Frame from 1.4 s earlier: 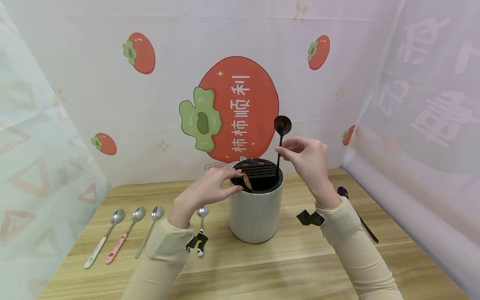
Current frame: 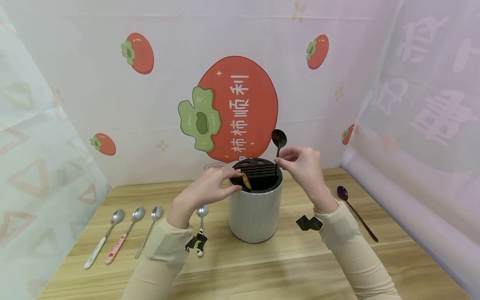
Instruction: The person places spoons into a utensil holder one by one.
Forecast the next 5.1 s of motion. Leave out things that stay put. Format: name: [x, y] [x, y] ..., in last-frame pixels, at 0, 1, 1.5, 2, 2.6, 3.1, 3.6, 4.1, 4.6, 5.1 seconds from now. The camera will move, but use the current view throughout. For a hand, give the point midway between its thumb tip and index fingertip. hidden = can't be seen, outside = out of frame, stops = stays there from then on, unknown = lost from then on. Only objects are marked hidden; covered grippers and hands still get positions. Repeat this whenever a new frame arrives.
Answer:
right hand: [277, 159] [277, 168] [279, 172] [293, 170] [304, 178] [313, 184] [320, 190] [324, 195] [329, 199] [334, 203]

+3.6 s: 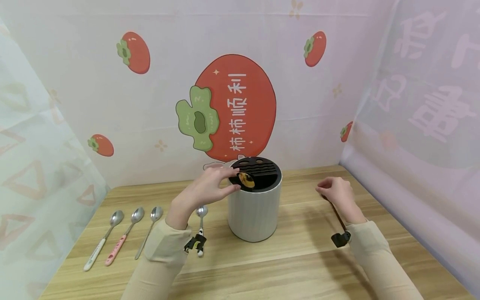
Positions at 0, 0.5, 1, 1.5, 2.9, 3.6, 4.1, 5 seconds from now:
right hand: [319, 188] [323, 193] [329, 196] [333, 201] [335, 210] stops

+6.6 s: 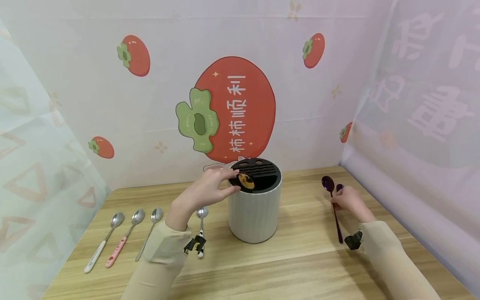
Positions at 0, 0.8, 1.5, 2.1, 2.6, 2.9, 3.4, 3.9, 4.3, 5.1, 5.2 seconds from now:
purple long-handled spoon: [334, 207] [329, 199] [324, 197] [320, 193] [314, 188] [309, 184] [304, 177] [298, 170] [294, 164] [286, 154] [285, 153]
right hand: [335, 205] [329, 194] [323, 190] [320, 185] [314, 180] [309, 177] [304, 170] [298, 162] [293, 157] [285, 147] [284, 145]

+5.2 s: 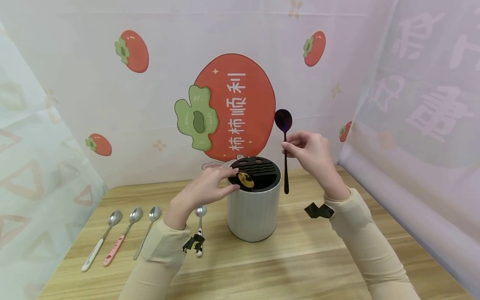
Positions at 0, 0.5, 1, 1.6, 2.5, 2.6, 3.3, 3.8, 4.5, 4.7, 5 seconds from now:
purple long-handled spoon: [286, 152] [282, 145] [281, 140] [278, 140] [278, 150] [278, 150] [278, 155] [277, 158] [274, 161] [274, 162] [255, 177]
right hand: [284, 144] [281, 137] [279, 130] [278, 131] [278, 141] [279, 142] [278, 151] [277, 156] [274, 162] [274, 164] [280, 165]

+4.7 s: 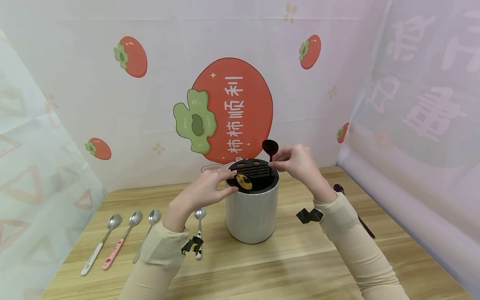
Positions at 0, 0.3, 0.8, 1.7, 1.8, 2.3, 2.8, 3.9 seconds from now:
purple long-handled spoon: [271, 163] [252, 179] stops
right hand: [271, 165] [277, 166] [294, 165] [312, 176] [312, 178] [322, 184] [332, 189] [350, 199]

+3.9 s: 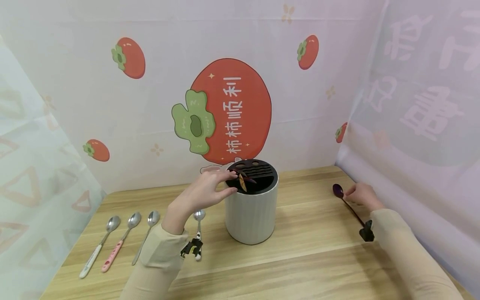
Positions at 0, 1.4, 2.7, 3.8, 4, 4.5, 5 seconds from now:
purple long-handled spoon: [353, 210] [351, 209] [349, 208] [346, 203] [346, 201] [342, 197] [337, 191]
right hand: [349, 199] [351, 207] [347, 206] [348, 202] [346, 200] [342, 193] [336, 186]

